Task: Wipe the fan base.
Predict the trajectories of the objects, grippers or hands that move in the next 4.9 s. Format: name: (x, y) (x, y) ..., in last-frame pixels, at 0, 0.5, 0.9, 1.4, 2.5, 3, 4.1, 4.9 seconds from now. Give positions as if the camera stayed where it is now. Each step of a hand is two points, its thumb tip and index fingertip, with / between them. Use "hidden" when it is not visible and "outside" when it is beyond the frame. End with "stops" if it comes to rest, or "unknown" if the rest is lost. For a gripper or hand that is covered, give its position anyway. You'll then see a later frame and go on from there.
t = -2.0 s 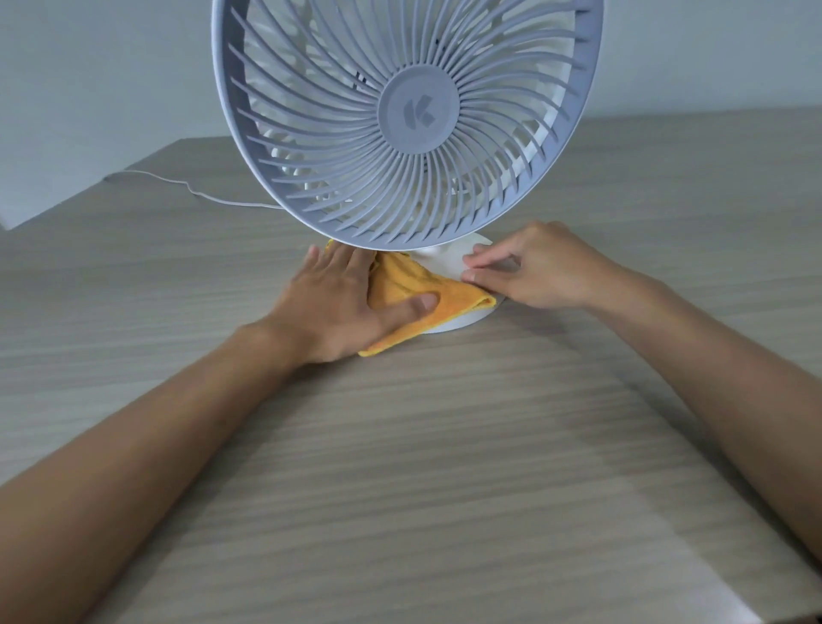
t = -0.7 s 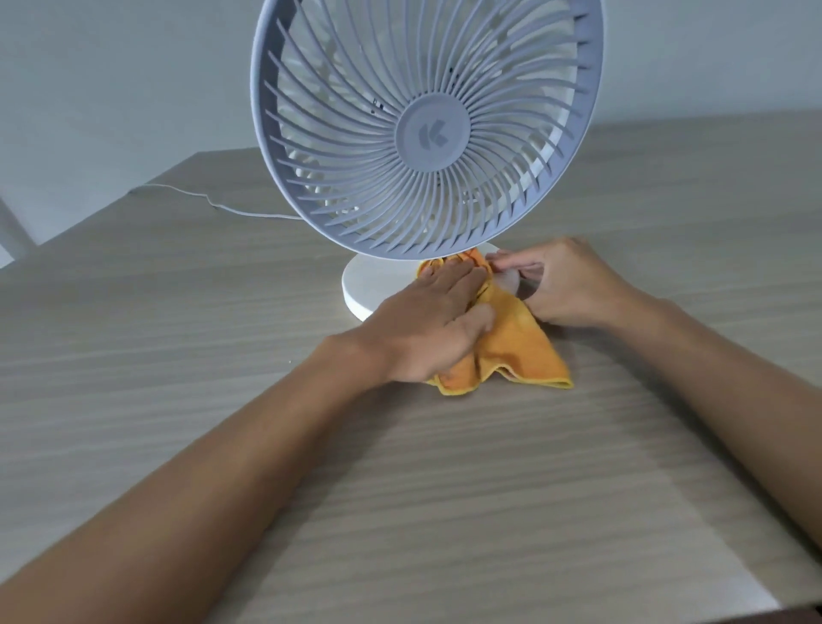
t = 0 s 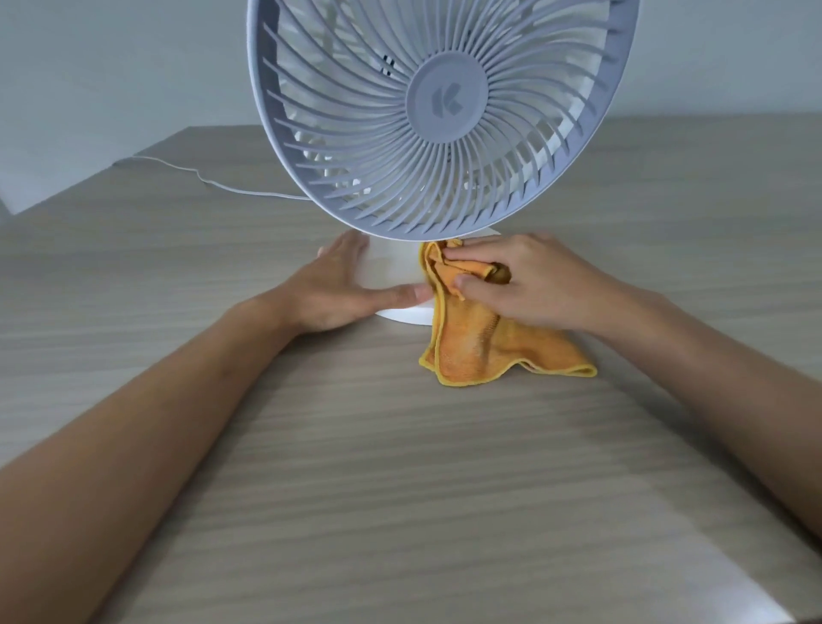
orange cleaning rag: (488, 324) (510, 277) (501, 312) (475, 315) (484, 308) (462, 324) (402, 295) (395, 278)
left hand: (429, 291)/(394, 226) (427, 295)/(401, 221) (421, 305)/(407, 225) (422, 310)/(405, 215) (418, 311)/(397, 228) (401, 318)/(395, 223) (389, 260)/(396, 240) (421, 265)/(404, 219)
right hand: (454, 278)/(440, 250) (488, 224)/(485, 231) (471, 259)/(466, 262) (430, 269)/(408, 251) (464, 255)/(463, 221) (427, 274)/(427, 229) (493, 243)/(501, 267) (476, 311)/(471, 248)

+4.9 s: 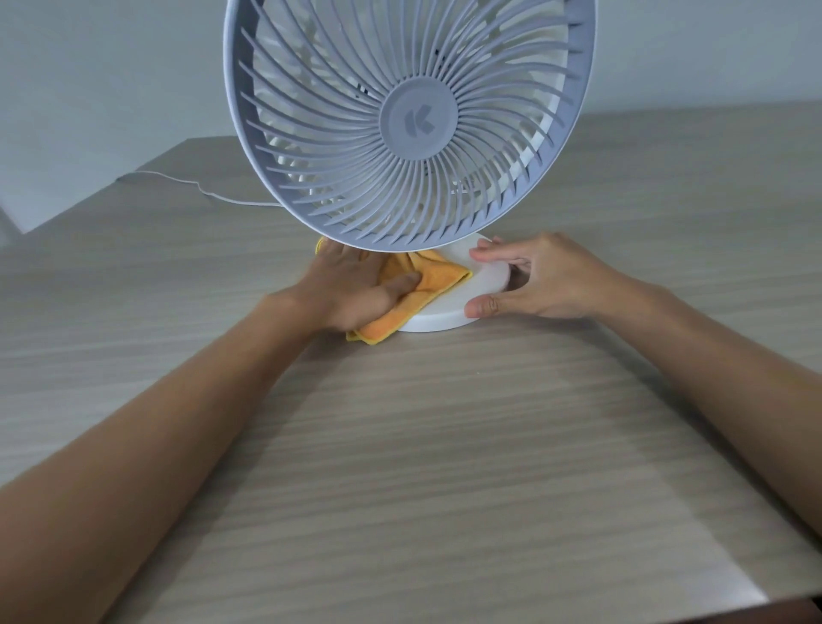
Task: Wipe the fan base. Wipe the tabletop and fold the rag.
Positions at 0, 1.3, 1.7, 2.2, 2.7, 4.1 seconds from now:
orange cleaning rag: (392, 286) (421, 325) (478, 307) (479, 277) (487, 319) (253, 362)
left hand: (417, 272)/(399, 228) (372, 297)/(369, 251) (366, 294)/(370, 252) (367, 291)/(366, 250) (348, 268)/(345, 242) (109, 281)/(166, 291)
right hand: (469, 316)/(464, 254) (402, 296)/(377, 264) (476, 276)/(466, 252) (465, 241)/(451, 242) (479, 280)/(464, 273) (161, 396)/(195, 339)

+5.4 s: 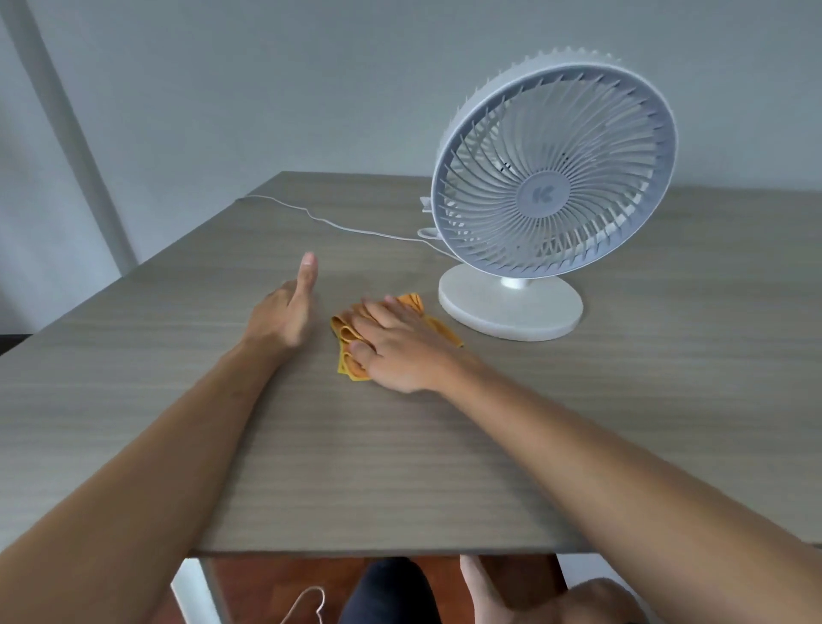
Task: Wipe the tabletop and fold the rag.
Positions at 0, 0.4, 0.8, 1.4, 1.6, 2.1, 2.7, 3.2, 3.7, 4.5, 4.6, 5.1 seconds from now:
orange cleaning rag: (385, 335) (374, 272) (386, 289) (340, 404) (443, 447) (613, 374) (447, 442) (464, 435) (411, 348) (319, 210) (313, 166) (327, 442)
left hand: (310, 257)/(317, 286) (296, 240)/(299, 267) (274, 238)/(291, 256) (244, 275)/(277, 305) (325, 290)/(340, 315) (375, 305)/(365, 334) (406, 323)/(407, 338) (428, 376)/(425, 370) (420, 277)/(403, 271) (210, 70)/(201, 59) (186, 18)/(182, 9) (136, 472)/(145, 475)
right hand: (354, 337)/(348, 308) (349, 273)/(355, 260) (359, 286)/(371, 269) (302, 418)/(284, 383) (408, 463)/(379, 414) (591, 373)/(577, 344) (431, 423)/(421, 369) (472, 405)/(475, 387) (432, 237)/(422, 233) (427, 65)/(442, 71) (442, 10)/(452, 20) (488, 450)/(493, 454)

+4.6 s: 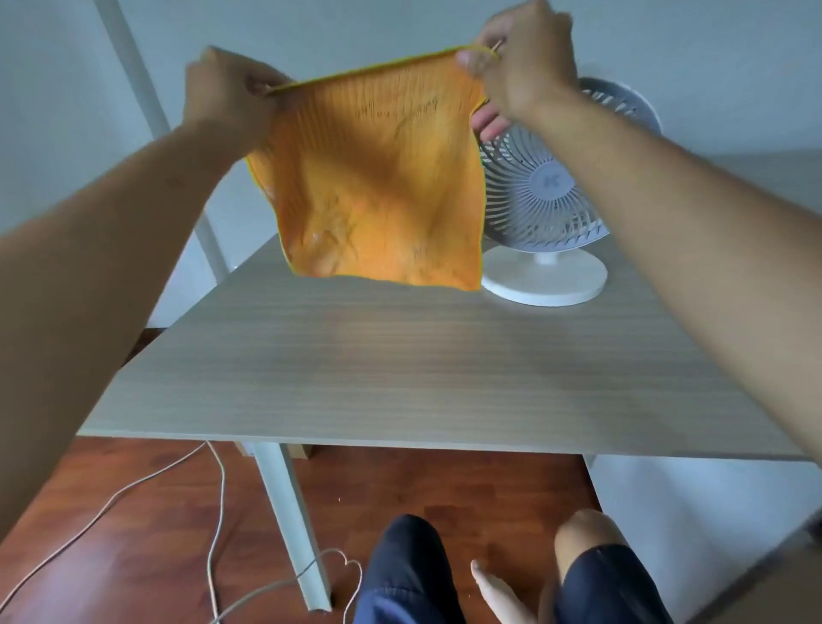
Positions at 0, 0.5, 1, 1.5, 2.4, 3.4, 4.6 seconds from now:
orange cleaning rag: (376, 178) (395, 363) (412, 349) (416, 351) (419, 346) (403, 340) (374, 337)
left hand: (293, 88)/(288, 80) (279, 383)/(284, 384) (333, 311)/(332, 314) (336, 320)/(338, 312) (437, 335)/(414, 316) (485, 374)/(465, 337) (323, 331)/(330, 347)
right hand: (466, 56)/(475, 59) (504, 367)/(509, 372) (504, 313)/(511, 311) (503, 321)/(501, 315) (483, 328)/(485, 307) (496, 312)/(500, 299) (380, 278)/(379, 266)

